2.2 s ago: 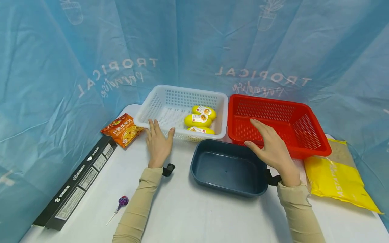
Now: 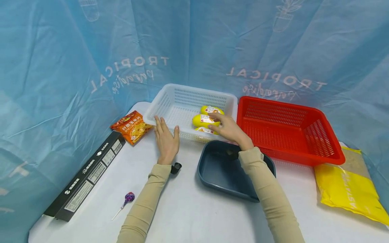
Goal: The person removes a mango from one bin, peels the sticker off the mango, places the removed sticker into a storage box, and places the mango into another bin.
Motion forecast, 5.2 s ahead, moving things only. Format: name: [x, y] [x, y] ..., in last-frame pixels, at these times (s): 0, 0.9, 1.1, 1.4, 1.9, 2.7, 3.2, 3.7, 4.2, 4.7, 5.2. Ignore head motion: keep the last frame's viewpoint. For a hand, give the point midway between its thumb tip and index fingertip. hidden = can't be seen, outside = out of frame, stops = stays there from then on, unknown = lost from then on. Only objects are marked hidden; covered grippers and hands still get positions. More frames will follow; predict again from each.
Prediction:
yellow mango: [206, 132] [206, 132] [206, 132] [206, 132] [206, 132] [204, 130] [203, 130] [203, 129] [202, 126] [201, 124] [204, 123]
white printed fruit sticker: [206, 130] [206, 130] [206, 130] [206, 130] [206, 130] [203, 127] [201, 128] [201, 127] [203, 123] [201, 119] [205, 118]
right hand: [204, 121] [200, 124] [199, 125] [199, 125] [198, 127] [199, 129] [196, 127] [197, 128] [196, 125] [195, 121] [198, 121]

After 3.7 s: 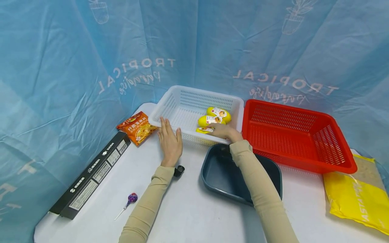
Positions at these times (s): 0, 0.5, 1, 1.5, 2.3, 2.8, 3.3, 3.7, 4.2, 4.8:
yellow mango: [208, 132] [207, 129] [207, 126] [209, 125] [219, 130] [226, 147] [231, 165] [235, 175] [238, 186] [236, 213]
white printed fruit sticker: [206, 130] [208, 125] [207, 121] [210, 121] [221, 127] [229, 144] [234, 162] [238, 171] [242, 183] [237, 210]
right hand: [202, 130] [201, 127] [200, 124] [203, 123] [214, 130] [221, 147] [226, 164] [228, 173] [232, 181] [229, 205]

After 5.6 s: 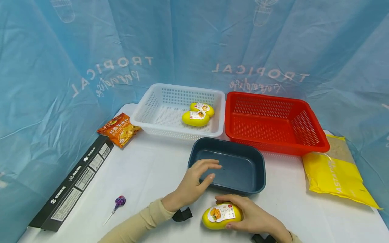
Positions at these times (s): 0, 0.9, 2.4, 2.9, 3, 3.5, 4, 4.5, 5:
yellow mango: [222, 216] [228, 210] [224, 211] [224, 211] [224, 211] [225, 210] [227, 211] [225, 211] [222, 211]
white printed fruit sticker: [221, 213] [227, 207] [227, 205] [227, 204] [227, 204] [227, 205] [228, 208] [230, 211] [219, 182]
left hand: [214, 171] [222, 211] [215, 198] [219, 197] [218, 198] [218, 199] [220, 205] [224, 207] [217, 173]
right hand: [216, 210] [222, 204] [219, 210] stops

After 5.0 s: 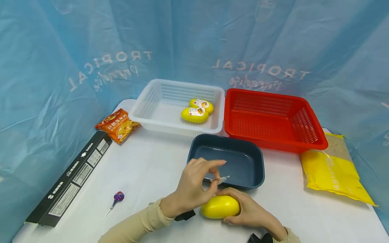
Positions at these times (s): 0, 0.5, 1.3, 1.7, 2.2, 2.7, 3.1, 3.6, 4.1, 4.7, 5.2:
yellow mango: [220, 207] [220, 205] [220, 205] [220, 205] [220, 204] [220, 204] [220, 204] [220, 205] [219, 207] [231, 203] [256, 179]
white printed fruit sticker: [219, 180] [214, 157] [210, 155] [208, 154] stops
left hand: [217, 170] [211, 150] [210, 153] [207, 152] [209, 154] [213, 150] [216, 144] [225, 134] [232, 130] [232, 129] [232, 123]
right hand: [215, 206] [215, 204] [215, 203] [214, 203] [215, 203] [215, 203] [214, 203] [215, 203] [214, 204] [226, 200] [251, 177]

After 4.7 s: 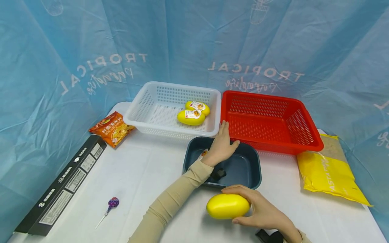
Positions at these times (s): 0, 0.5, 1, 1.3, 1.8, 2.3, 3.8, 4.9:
yellow mango: [228, 207] [253, 182] [264, 159] [265, 148] [263, 129] [258, 121] [242, 131] [246, 136]
right hand: [223, 203] [248, 180] [259, 158] [261, 147] [260, 128] [254, 120] [235, 130] [241, 121]

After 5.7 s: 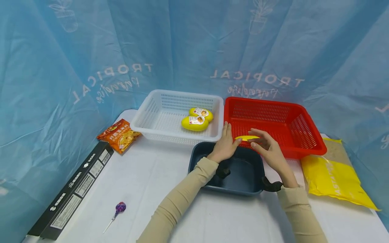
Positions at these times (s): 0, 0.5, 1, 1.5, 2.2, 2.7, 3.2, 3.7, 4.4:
left hand: [231, 131] [228, 142] [206, 139] [188, 124] [185, 124] [185, 113] [191, 111] [194, 113] [195, 121]
right hand: [246, 137] [233, 143] [218, 144] [210, 136] unknown

